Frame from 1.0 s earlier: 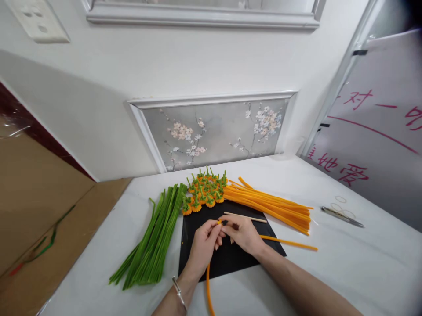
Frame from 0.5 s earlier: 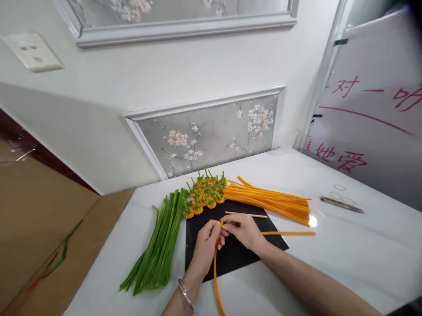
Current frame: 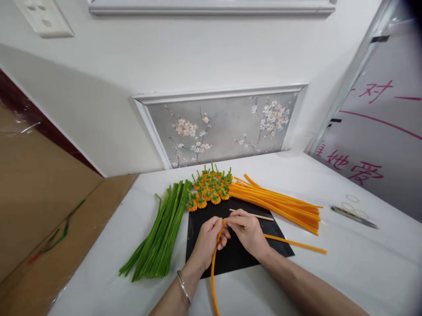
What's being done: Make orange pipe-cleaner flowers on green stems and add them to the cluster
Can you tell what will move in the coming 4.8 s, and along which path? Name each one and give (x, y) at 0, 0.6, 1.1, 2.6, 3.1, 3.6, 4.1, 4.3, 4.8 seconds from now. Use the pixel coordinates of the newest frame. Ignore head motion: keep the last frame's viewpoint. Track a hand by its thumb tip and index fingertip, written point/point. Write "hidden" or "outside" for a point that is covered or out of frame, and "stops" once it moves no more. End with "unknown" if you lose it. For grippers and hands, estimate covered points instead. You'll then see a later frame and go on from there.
long orange pipe cleaner: (224, 223) (222, 221) (224, 222) (229, 225) (228, 227) (230, 227) (228, 222) (227, 226) (233, 230)
left hand: (225, 217)/(226, 228) (229, 222)/(228, 229) (228, 225)/(230, 236) (230, 226)/(232, 237) (231, 229)/(230, 235) (225, 230)/(233, 233) (229, 224)/(229, 230) (230, 226)/(229, 233) (228, 232)/(236, 233)
right hand: (230, 220)/(221, 223) (231, 223)/(221, 229) (235, 229)/(216, 227) (235, 224)/(231, 228) (232, 227)/(226, 226) (238, 226)/(237, 234) (236, 222)/(226, 217) (234, 223)/(227, 225) (236, 233)/(237, 239)

